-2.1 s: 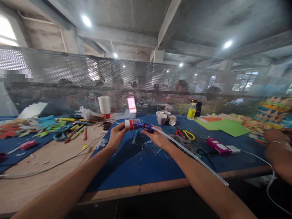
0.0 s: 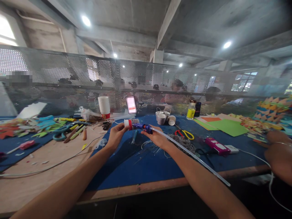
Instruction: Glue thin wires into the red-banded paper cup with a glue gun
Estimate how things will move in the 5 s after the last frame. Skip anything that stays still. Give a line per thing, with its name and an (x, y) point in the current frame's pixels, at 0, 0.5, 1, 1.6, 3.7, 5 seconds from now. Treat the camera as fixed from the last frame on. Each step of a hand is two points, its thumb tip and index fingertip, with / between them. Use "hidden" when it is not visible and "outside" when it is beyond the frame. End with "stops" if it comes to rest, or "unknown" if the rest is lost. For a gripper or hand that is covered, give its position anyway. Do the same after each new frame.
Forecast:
red-banded paper cup wrapped in twine: (131, 124) (131, 124) (131, 124) (131, 124) (132, 126) (137, 129)
blue glue gun with long glue stick: (145, 128) (145, 128) (145, 128) (145, 128) (154, 131) hidden
left hand: (130, 126)/(131, 125) (130, 126)/(130, 125) (129, 125)/(130, 125) (130, 125)/(130, 124) (130, 127)/(132, 127) (136, 130)/(137, 130)
right hand: (142, 132)/(145, 131) (142, 132)/(145, 132) (142, 133)/(146, 132) (142, 133)/(146, 133) (157, 135)/(157, 130) (140, 133)/(141, 133)

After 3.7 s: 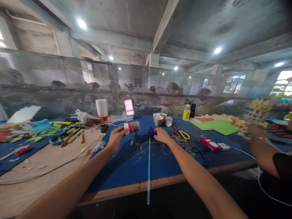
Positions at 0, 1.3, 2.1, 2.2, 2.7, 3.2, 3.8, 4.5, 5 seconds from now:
red-banded paper cup wrapped in twine: (131, 128) (136, 130) (141, 134) stops
left hand: (129, 128)/(130, 129) (135, 132)/(136, 132) (139, 135)/(140, 136) (139, 135)/(140, 136) (139, 136)/(140, 136) (140, 136)/(141, 136) stops
right hand: (155, 136)/(155, 131) (139, 134)/(139, 134) (143, 127)/(144, 129) (144, 127)/(144, 129) (144, 127)/(144, 129) (144, 128)/(144, 129) stops

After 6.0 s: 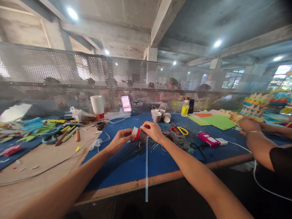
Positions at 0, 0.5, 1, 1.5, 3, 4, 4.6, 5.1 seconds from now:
red-banded paper cup wrapped in twine: (139, 134) (138, 132) (135, 128) (134, 129) (131, 128) stops
blue glue gun with long glue stick: hidden hidden hidden hidden (153, 131) (153, 131) (145, 128) (146, 123)
bundle of gray twine: (178, 141) (178, 141) (178, 141) (178, 141) (170, 139) (166, 131) (174, 131) (174, 131)
left hand: (137, 135)/(138, 137) (136, 134)/(137, 135) (131, 130)/(133, 130) (130, 129)/(131, 129) (128, 128)/(128, 127) stops
right hand: (141, 127)/(143, 129) (143, 123)/(141, 126) (139, 128)/(140, 123) (140, 128)/(139, 124) (171, 137)/(173, 136) (174, 131)/(173, 129) (153, 128)/(149, 124) (154, 126)/(153, 122)

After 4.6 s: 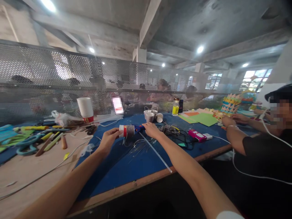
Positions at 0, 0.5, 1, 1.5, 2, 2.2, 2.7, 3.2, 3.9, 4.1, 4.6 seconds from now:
red-banded paper cup wrapped in twine: (127, 131) (125, 130) (123, 128) (119, 126) stops
blue glue gun with long glue stick: (139, 128) (140, 123) (141, 118) (133, 126) (133, 127) stops
left hand: (123, 131)/(124, 130) (122, 129)/(122, 129) (120, 128)/(119, 129) (117, 127)/(116, 127) stops
right hand: (147, 128)/(142, 124) (148, 126)/(147, 123) (138, 123)/(137, 120) (131, 131)/(133, 131) (130, 132)/(134, 131) (130, 132)/(135, 133) stops

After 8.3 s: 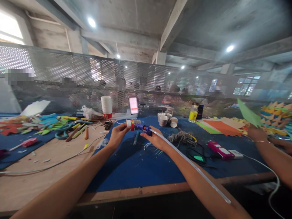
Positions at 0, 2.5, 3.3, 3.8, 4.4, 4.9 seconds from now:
red-banded paper cup wrapped in twine: (133, 125) (132, 126) (135, 127) (136, 125) (139, 130) (143, 134)
blue glue gun with long glue stick: (146, 129) (153, 123) (155, 132) hidden hidden hidden
left hand: (132, 127)/(133, 125) (131, 127)/(131, 127) (132, 128)/(132, 127) (133, 127)/(133, 126) (138, 131)/(139, 130) (140, 134)/(142, 135)
right hand: (142, 134)/(146, 134) (148, 127)/(149, 130) (158, 137)/(159, 131) (142, 133)/(143, 133) (144, 131)/(143, 131) (145, 129)/(146, 129)

